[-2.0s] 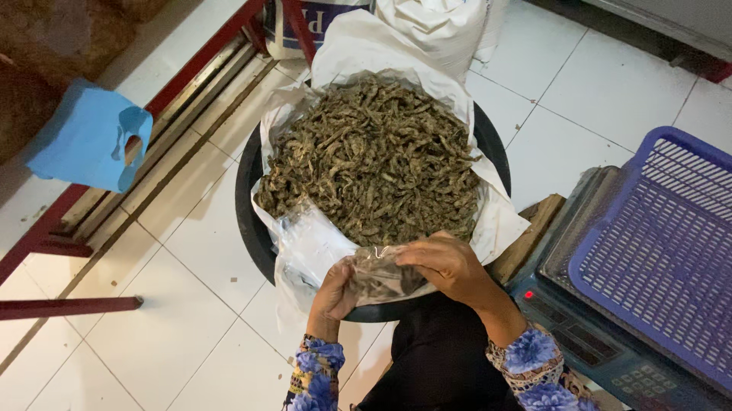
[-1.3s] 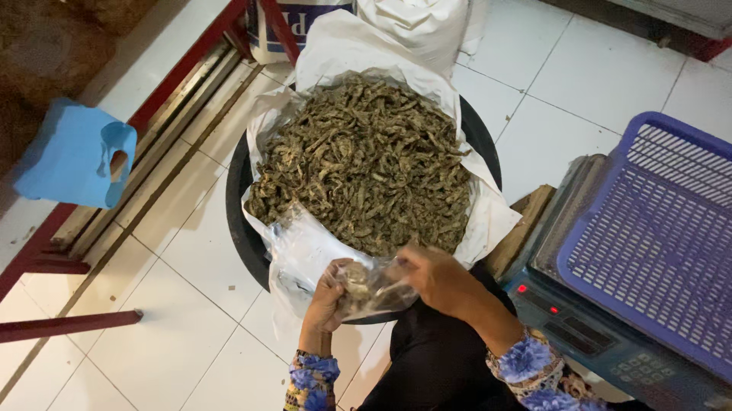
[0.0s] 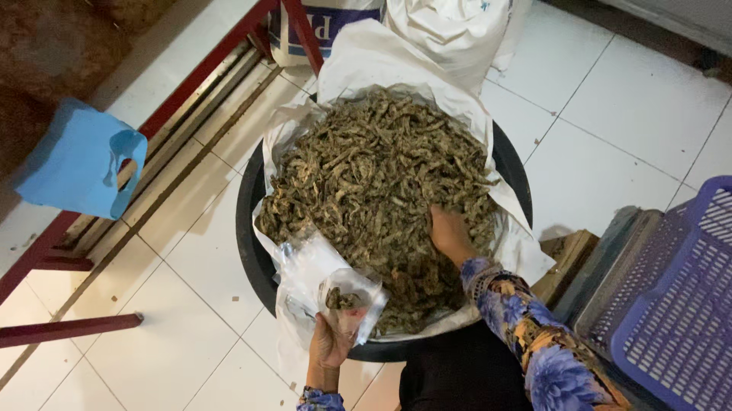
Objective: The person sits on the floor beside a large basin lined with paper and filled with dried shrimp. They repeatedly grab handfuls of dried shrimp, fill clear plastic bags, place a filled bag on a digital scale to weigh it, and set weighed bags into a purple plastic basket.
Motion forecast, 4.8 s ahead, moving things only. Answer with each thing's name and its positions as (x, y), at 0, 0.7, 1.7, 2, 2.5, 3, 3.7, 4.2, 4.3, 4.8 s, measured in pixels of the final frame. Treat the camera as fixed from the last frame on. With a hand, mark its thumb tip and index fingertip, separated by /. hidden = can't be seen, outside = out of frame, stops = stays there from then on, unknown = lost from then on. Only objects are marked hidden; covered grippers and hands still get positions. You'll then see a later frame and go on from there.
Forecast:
clear plastic bag of dried shrimp: (347, 303) (378, 267) (401, 286) (402, 290) (454, 295) outside outside stops
pinch of dried shrimp: (438, 209) (425, 218) hidden hidden hidden hidden hidden hidden hidden hidden
left hand: (318, 314)/(341, 298) (345, 288)/(358, 271) (377, 291)/(378, 270) (382, 289)/(379, 265) (411, 293)/(437, 260) (522, 304)/(551, 296) (397, 279)/(406, 273) (341, 263)/(332, 256) (316, 275)/(301, 269) (315, 284)/(282, 289)
right hand: (436, 222)/(432, 201) (438, 227)/(433, 215) (439, 276)/(442, 267) (440, 285)/(439, 278) (546, 361)/(528, 307) outside outside/(718, 409) outside outside outside

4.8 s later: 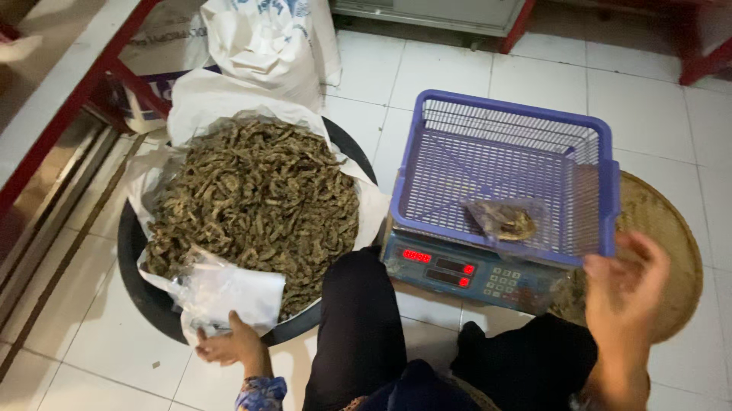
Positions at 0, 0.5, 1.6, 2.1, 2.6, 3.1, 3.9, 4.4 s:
clear plastic bag of dried shrimp: (507, 221) (488, 190) (272, 319) (264, 307) (273, 261) (275, 264) (276, 279) (270, 274)
pinch of dried shrimp: hidden hidden hidden (308, 219) (296, 216) (281, 243) hidden hidden
left hand: (233, 311)/(199, 329) (306, 272)/(307, 262) (236, 345)/(250, 317) (237, 326)/(245, 299) (245, 287)/(247, 274) (262, 280)/(256, 267) (264, 288)/(263, 277) (273, 286)/(270, 272)
right hand: (591, 260)/(626, 245) (530, 187)/(535, 184) (324, 231)/(325, 227) (316, 220)/(306, 215) (313, 215)/(310, 211) (301, 230)/(291, 232) (286, 257)/(276, 254) (270, 250)/(268, 247)

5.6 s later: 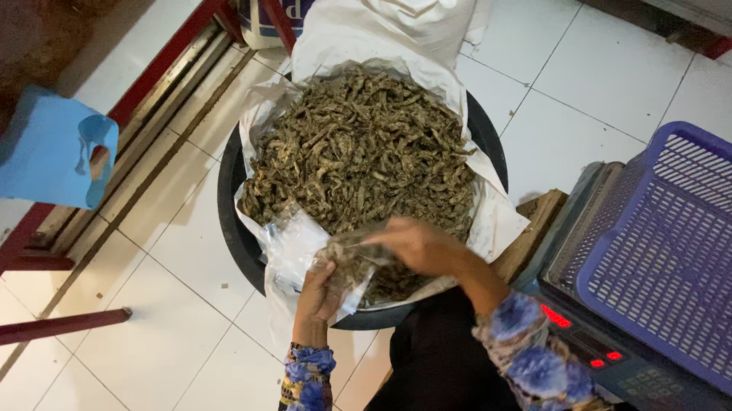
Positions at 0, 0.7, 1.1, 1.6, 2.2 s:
clear plastic bag of dried shrimp: (349, 260) (317, 288) (338, 265) (338, 262) (337, 258)
left hand: (331, 263)/(335, 246) (285, 297)/(302, 277) (305, 277)/(317, 260) (311, 274)/(319, 262) (310, 268)/(317, 253)
right hand: (385, 237)/(367, 232) (404, 221)/(393, 205) (397, 231)/(393, 209) (391, 224)/(393, 206) (400, 213)/(398, 212)

